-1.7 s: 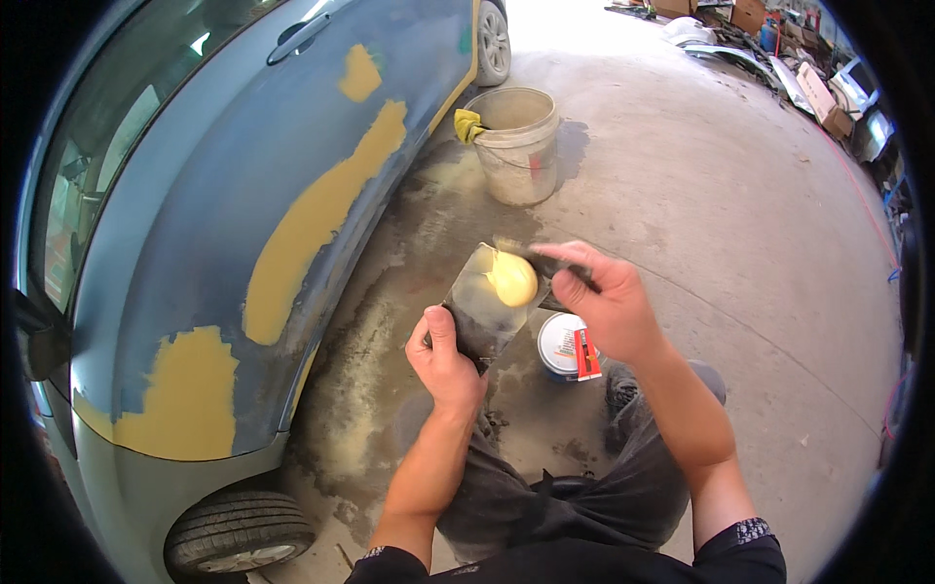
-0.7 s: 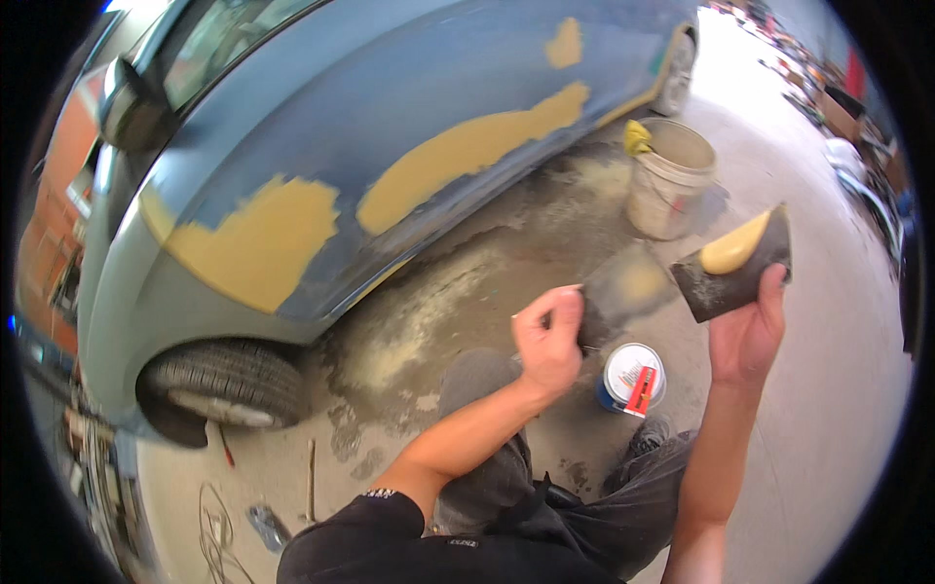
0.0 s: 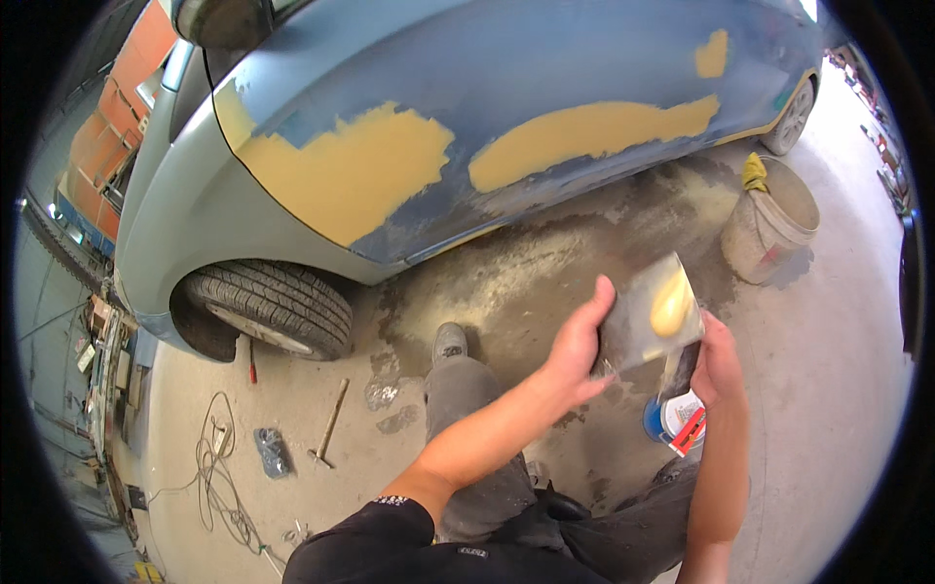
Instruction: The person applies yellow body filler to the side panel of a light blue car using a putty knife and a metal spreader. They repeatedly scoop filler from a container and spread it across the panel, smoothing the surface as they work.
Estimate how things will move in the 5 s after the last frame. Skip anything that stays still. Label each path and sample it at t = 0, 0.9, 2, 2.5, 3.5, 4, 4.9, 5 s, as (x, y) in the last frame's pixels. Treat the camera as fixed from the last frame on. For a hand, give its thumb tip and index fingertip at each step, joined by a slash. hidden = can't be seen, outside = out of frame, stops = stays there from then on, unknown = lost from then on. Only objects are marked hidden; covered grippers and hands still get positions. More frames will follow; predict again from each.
metal filler spreader: (679, 368) (412, 275) (444, 133) (337, 161) (347, 205) (332, 229) (425, 132) (389, 141)
metal filler spreader: (647, 315) (390, 241) (292, 232) (289, 234) (320, 240) (323, 237) (296, 229) (296, 229)
left hand: (600, 276)/(647, 296) (350, 228)/(389, 238) (254, 244)/(283, 231) (250, 246)/(279, 232) (283, 230)/(307, 232) (298, 238)/(320, 238) (260, 239)/(289, 235) (260, 239)/(289, 236)
right hand: (704, 310)/(682, 305) (427, 306)/(411, 270) (438, 136)/(450, 120) (340, 173)/(342, 151) (346, 214)/(349, 192) (343, 253)/(325, 225) (415, 137)/(428, 123) (380, 151)/(395, 132)

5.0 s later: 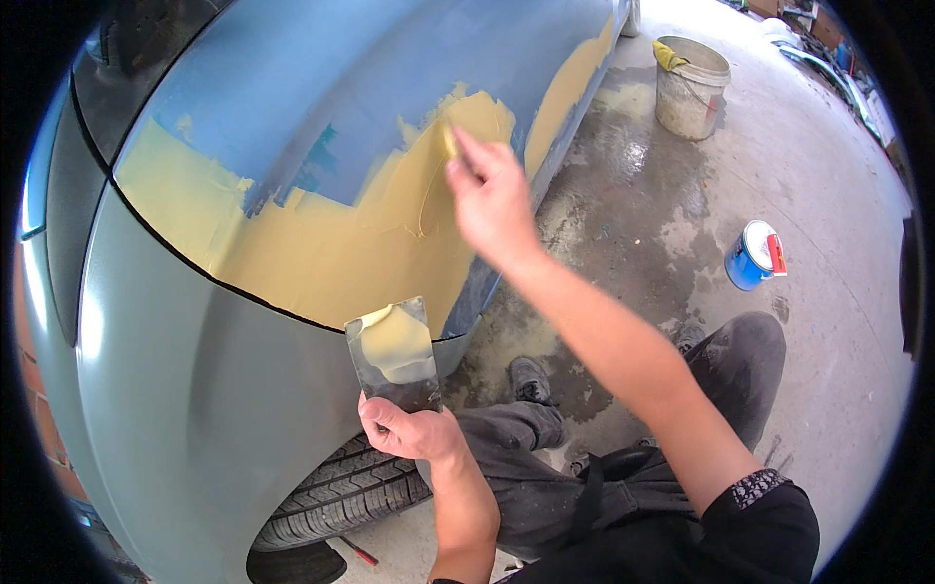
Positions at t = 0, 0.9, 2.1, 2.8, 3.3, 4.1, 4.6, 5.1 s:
metal filler spreader: (457, 150) (379, 234) hidden (506, 193) (440, 255) (518, 344) (539, 163) (436, 151)
metal filler spreader: (393, 356) (349, 393) (385, 364) (389, 365) (385, 363) (470, 333) (407, 335) (381, 360)
left hand: (353, 413)/(378, 376) (319, 453)/(319, 410) (346, 413)/(360, 377) (346, 413)/(363, 377) (340, 406)/(346, 370) (487, 356)/(461, 336) (420, 357)/(404, 343) (394, 388)/(373, 377)
right hand: (455, 168)/(456, 137) (397, 262)/(383, 217) (520, 177)/(507, 150) (507, 216)/(501, 192) (442, 277)/(444, 238) (537, 313)/(514, 297) (541, 156)/(524, 144) (430, 168)/(439, 126)

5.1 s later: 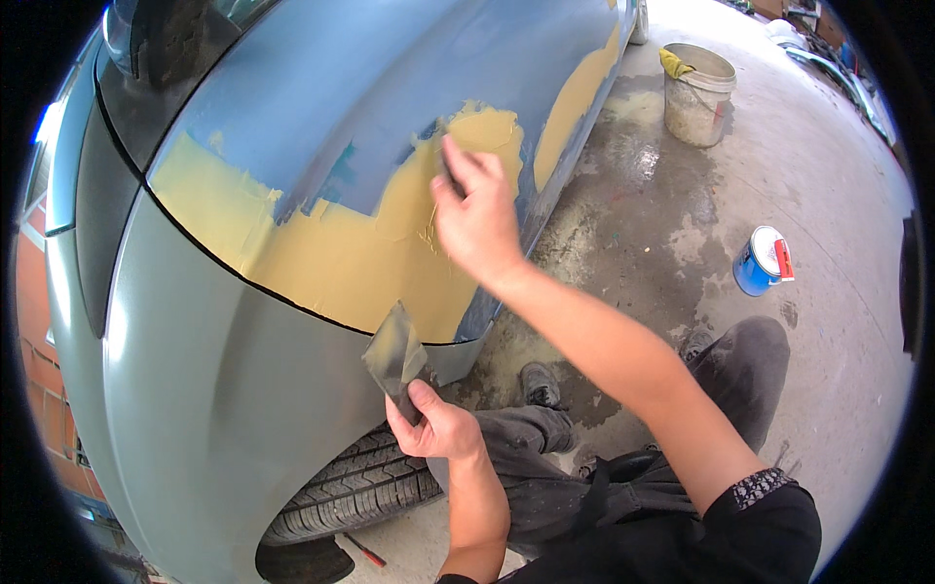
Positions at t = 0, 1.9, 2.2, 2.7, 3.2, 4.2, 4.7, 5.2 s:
metal filler spreader: (447, 165) (517, 270) (537, 311) (545, 154) (511, 188) (531, 199) (458, 285) (522, 303)
metal filler spreader: (396, 359) (473, 348) (460, 335) (459, 320) (453, 330) (447, 336) (405, 348) (484, 339)
left hand: (407, 386)/(388, 376) (457, 367)/(438, 340) (462, 356)/(444, 339) (461, 344)/(446, 328) (454, 355)/(437, 340) (448, 359)/(428, 347) (410, 371)/(394, 362) (467, 355)/(461, 338)
right hand: (442, 181)/(450, 141) (536, 290)/(506, 260) (542, 306)/(519, 295) (553, 169)/(541, 148) (523, 214)/(505, 183) (529, 224)/(523, 201) (465, 301)/(458, 266) (541, 313)/(513, 299)

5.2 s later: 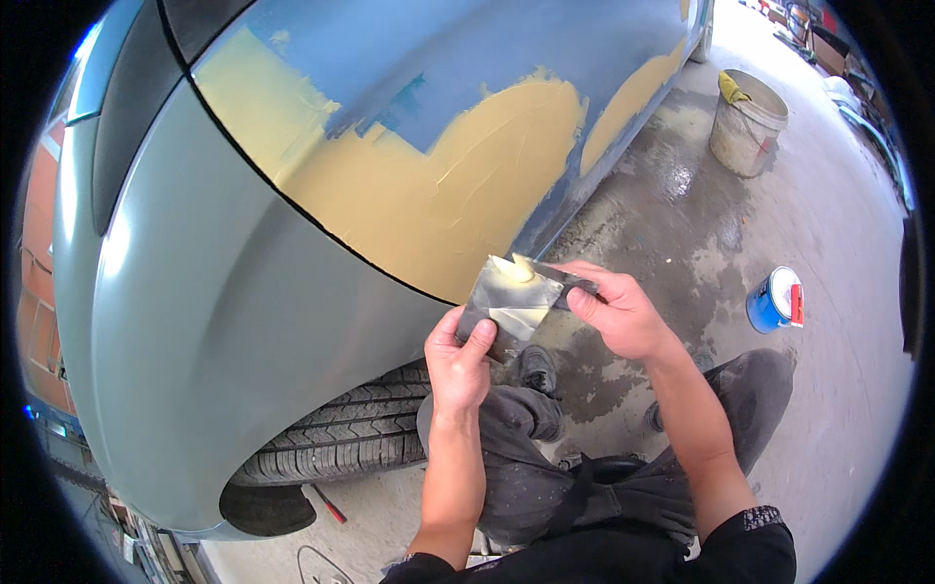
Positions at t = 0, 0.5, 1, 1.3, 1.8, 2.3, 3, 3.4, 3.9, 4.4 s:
metal filler spreader: (555, 277) (542, 312) (529, 103) (437, 167) (552, 92) (574, 103) (581, 116) (515, 117) (475, 289) (564, 76)
metal filler spreader: (507, 307) (495, 290) (425, 302) (400, 326) (399, 319) (397, 315) (399, 312) (405, 316) (456, 328) (456, 315)
left hand: (487, 320)/(483, 301) (500, 321)/(485, 298) (431, 329)/(412, 315) (411, 354)/(389, 341) (408, 350)/(397, 337) (408, 346)/(395, 333) (411, 341)/(401, 332) (415, 346)/(401, 334) (433, 342)/(420, 305) (445, 332)/(437, 311)
right hand: (573, 291)/(547, 272) (560, 294)/(540, 271) (532, 125)/(527, 93) (450, 207)/(442, 159) (546, 111)/(549, 88) (567, 116)/(558, 106) (575, 128)/(567, 114) (510, 141)/(512, 105) (500, 309)/(466, 278) (591, 104)/(570, 74)

